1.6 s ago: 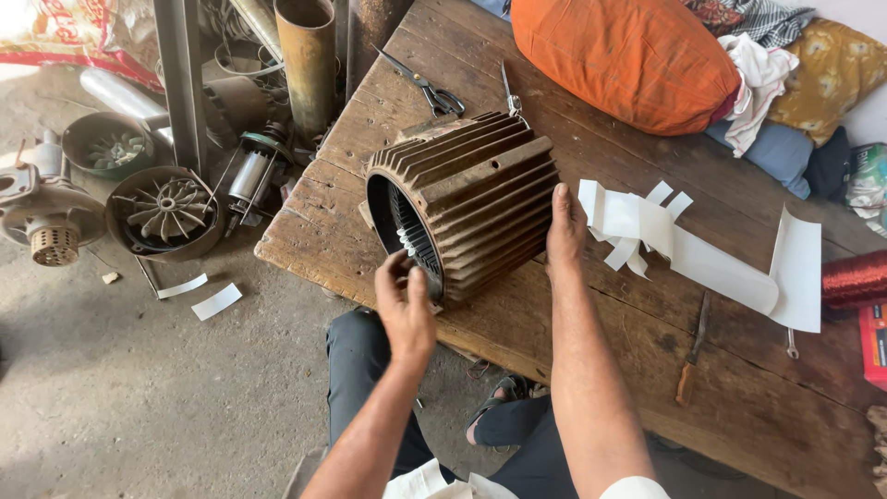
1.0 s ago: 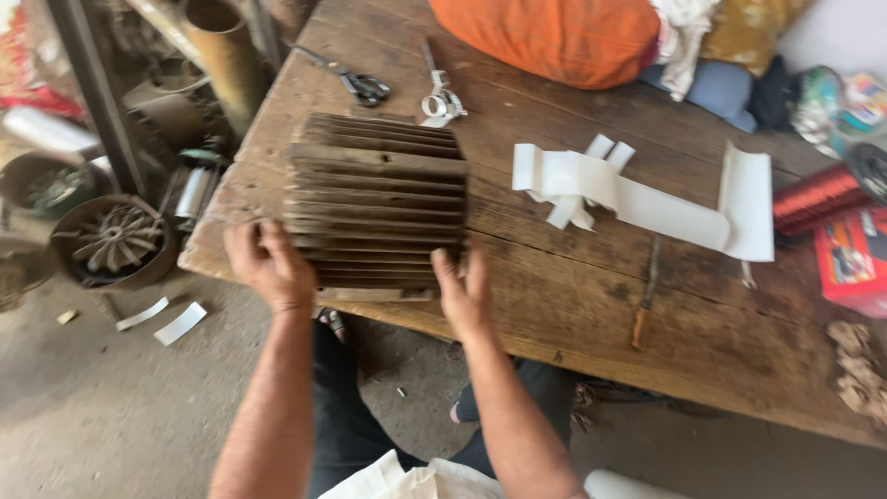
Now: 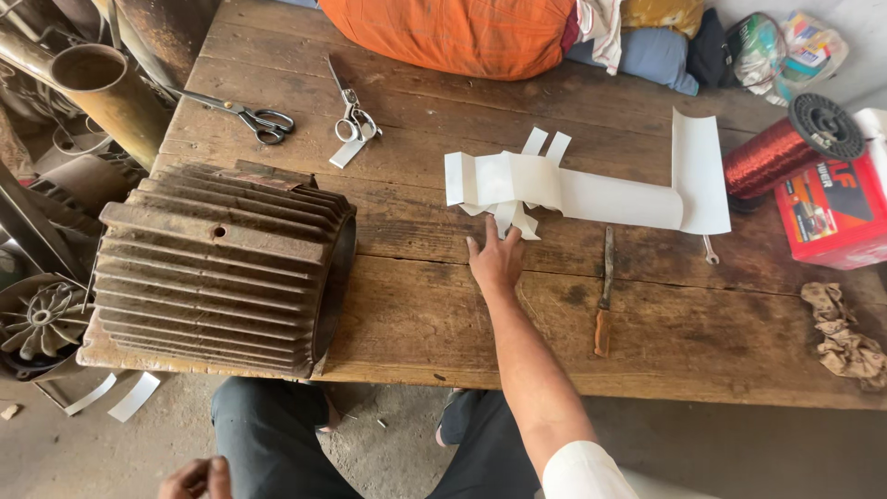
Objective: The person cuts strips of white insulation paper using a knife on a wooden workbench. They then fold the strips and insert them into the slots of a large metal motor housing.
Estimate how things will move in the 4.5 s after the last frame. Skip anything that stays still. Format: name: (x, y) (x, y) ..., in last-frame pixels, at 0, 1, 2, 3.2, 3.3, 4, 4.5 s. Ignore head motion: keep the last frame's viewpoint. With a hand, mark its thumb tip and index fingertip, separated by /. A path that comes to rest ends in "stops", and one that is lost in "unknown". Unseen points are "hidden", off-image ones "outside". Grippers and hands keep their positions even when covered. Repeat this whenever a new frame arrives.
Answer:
white insulation paper strip: (503, 218) (502, 212) (456, 290) (425, 328) (425, 330) (436, 400) (432, 436)
white insulation paper strip: (527, 225) (527, 225) (527, 225) (507, 208) (510, 213) (512, 224) (512, 224)
white insulation paper strip: hidden hidden (523, 245) (528, 205) (531, 209) (533, 223) (533, 223)
left hand: (220, 447)/(215, 456) (411, 427)/(406, 424) (426, 358)/(411, 339) (427, 336)/(427, 334) (427, 337)/(427, 333) (435, 382)/(443, 396) (413, 398)/(411, 375)
right hand: (470, 241)/(492, 218) (476, 238)/(498, 212) (463, 305)/(466, 304) (506, 219)/(520, 212) (508, 227)/(525, 215) (454, 368)/(439, 354) (430, 390)/(431, 386)

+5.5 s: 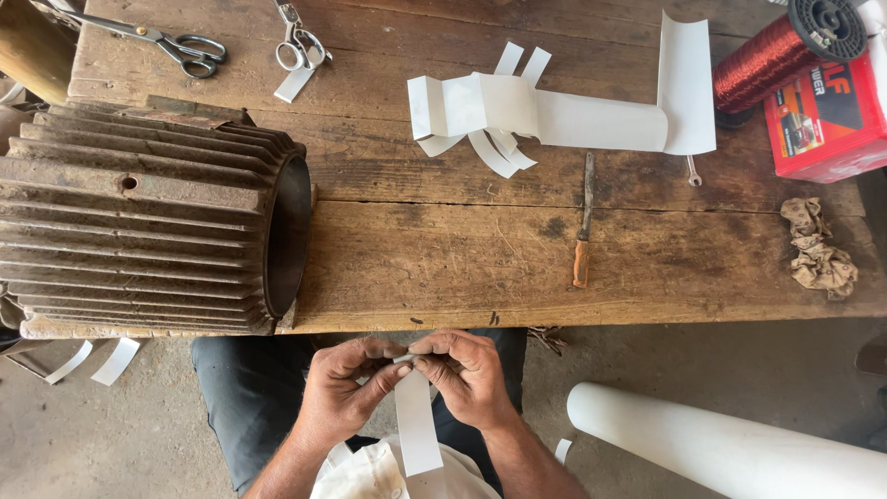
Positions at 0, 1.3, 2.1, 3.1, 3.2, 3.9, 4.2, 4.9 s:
white insulation paper strip: (417, 420) (402, 387) hidden (414, 377) (409, 388) (412, 426) (418, 432) (407, 440)
left hand: (406, 372)/(405, 360) (398, 356)/(391, 356) (415, 394)/(403, 397) (394, 356)/(379, 318) (393, 358)/(392, 333) (401, 387)/(400, 367) (402, 389)/(402, 375) (401, 395)/(393, 391)
right hand: (417, 361)/(416, 351) (422, 348)/(410, 333) (422, 383)/(426, 369) (407, 366)/(409, 340) (401, 371)/(403, 348) (411, 376)/(410, 369) (411, 379)/(413, 374) (407, 387)/(406, 381)

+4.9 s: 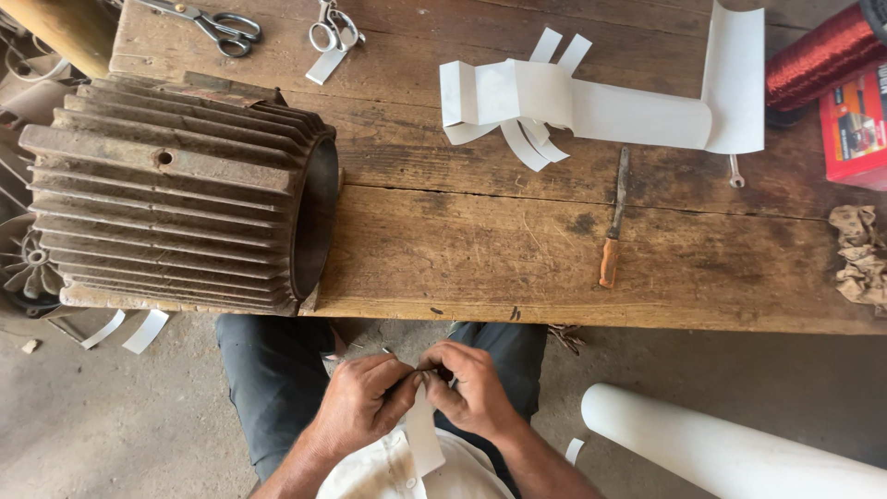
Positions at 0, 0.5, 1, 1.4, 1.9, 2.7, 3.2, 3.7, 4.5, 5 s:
white insulation paper strip: (421, 427) (420, 399) (403, 394) (404, 401) (395, 349) (327, 354) hidden hidden hidden hidden
left hand: (418, 383)/(410, 377) (410, 365)/(403, 362) (409, 380)/(406, 388) (404, 389)/(393, 391) (378, 354)/(378, 348) (312, 346)/(319, 339) (16, 248)/(58, 234) (55, 167)/(91, 164) (74, 160)/(103, 161) (84, 165)/(108, 169)
right hand: (425, 375)/(424, 369) (439, 340)/(434, 335) (418, 377)/(421, 372) (410, 382)/(412, 376) (433, 345)/(427, 336) (337, 380)/(329, 337) (280, 240)/(280, 235) (269, 250)/(279, 245) (253, 261)/(261, 241) (262, 255)/(266, 243)

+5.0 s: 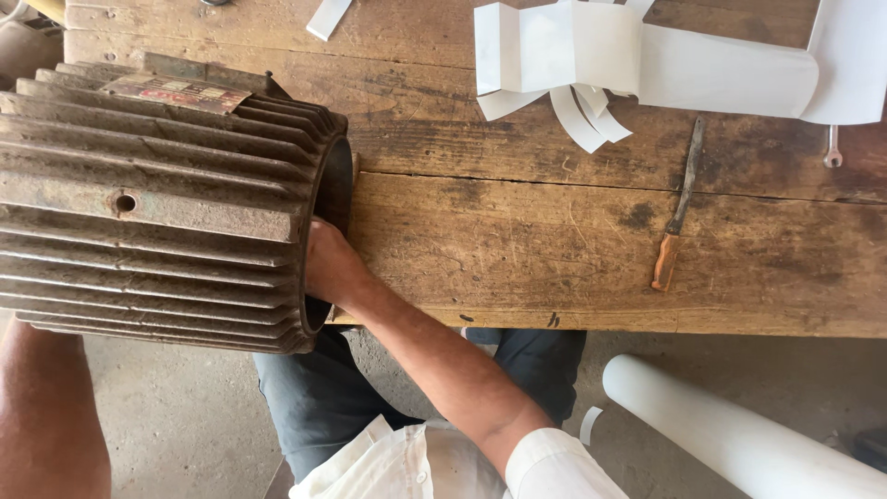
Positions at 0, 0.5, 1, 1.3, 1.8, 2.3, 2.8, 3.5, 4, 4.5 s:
white insulation paper strip: (574, 122) (574, 122) (574, 122) (574, 122) (574, 122) (574, 122) (574, 122) (446, 390) (459, 458) (466, 485)
left hand: (21, 157)/(55, 157) (23, 164)/(52, 166) (28, 170)/(52, 175) (27, 171)/(50, 179) (32, 173)/(52, 185) (42, 194)/(60, 210) (165, 373)/(182, 384) (424, 364)/(416, 320) (436, 402)/(444, 391) (455, 434)/(453, 402)
right hand: (263, 264)/(266, 243) (270, 267)/(268, 246) (276, 246)/(289, 243) (263, 247)/(281, 245) (265, 251)/(289, 244) (298, 236)/(308, 228) (583, 168)/(601, 135) (475, 347)/(486, 328) (451, 389)/(448, 374) (465, 407)/(463, 392)

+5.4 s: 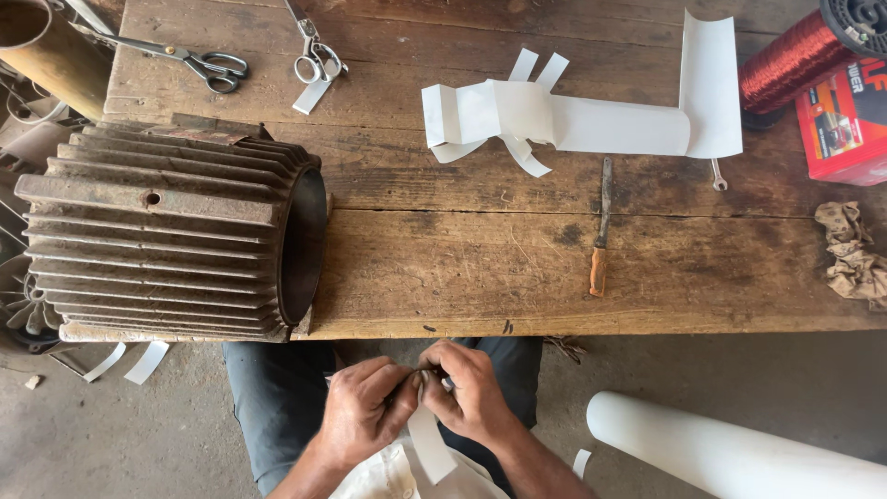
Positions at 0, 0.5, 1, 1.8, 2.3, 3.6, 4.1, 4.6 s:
white insulation paper strip: (430, 437) (411, 418) (416, 361) (402, 301) (406, 371) (420, 415) (418, 426) (415, 355)
left hand: (419, 383)/(411, 379) (418, 367)/(418, 366) (420, 378)/(416, 368) (407, 346)/(410, 323) (376, 349)/(373, 326) (413, 376)/(411, 363) (410, 383)/(409, 378) (412, 357)/(401, 360)
right hand: (427, 374)/(428, 370) (438, 367)/(431, 357) (433, 355)/(427, 347) (447, 301)/(428, 297) (419, 341)/(419, 301) (431, 368)/(429, 359) (424, 375)/(423, 372) (444, 345)/(442, 343)

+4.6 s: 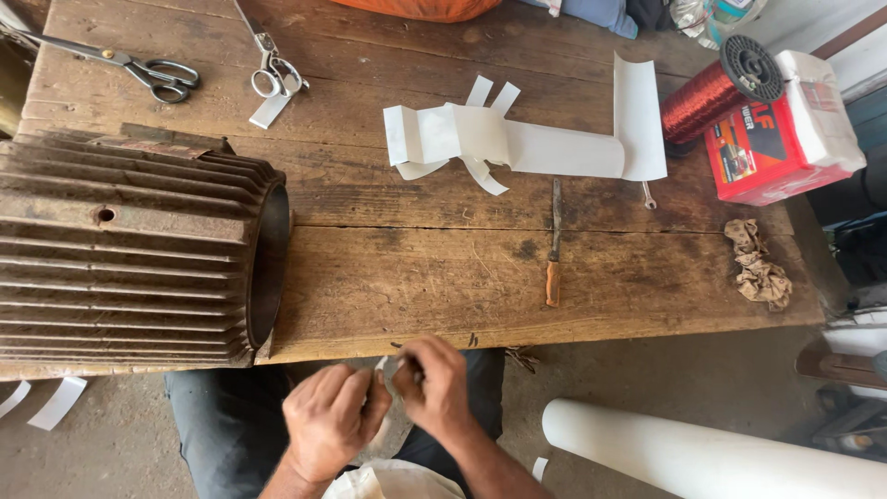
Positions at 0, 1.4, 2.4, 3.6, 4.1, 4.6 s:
finned metal motor housing: (136, 249) (136, 249) (136, 249) (159, 222) (163, 217) (181, 204)
white insulation paper strip: (381, 371) (388, 381) (342, 390) hidden hidden hidden
left hand: (379, 373)/(368, 377) (385, 378)/(375, 390) (322, 393)/(332, 382) (57, 282)/(32, 269) (63, 280)/(33, 268) (87, 262)/(27, 221)
right hand: (407, 360)/(405, 358) (397, 372)/(398, 371) (351, 396)/(346, 369) (219, 297)/(224, 290) (217, 305)/(217, 282) (235, 305)/(235, 295)

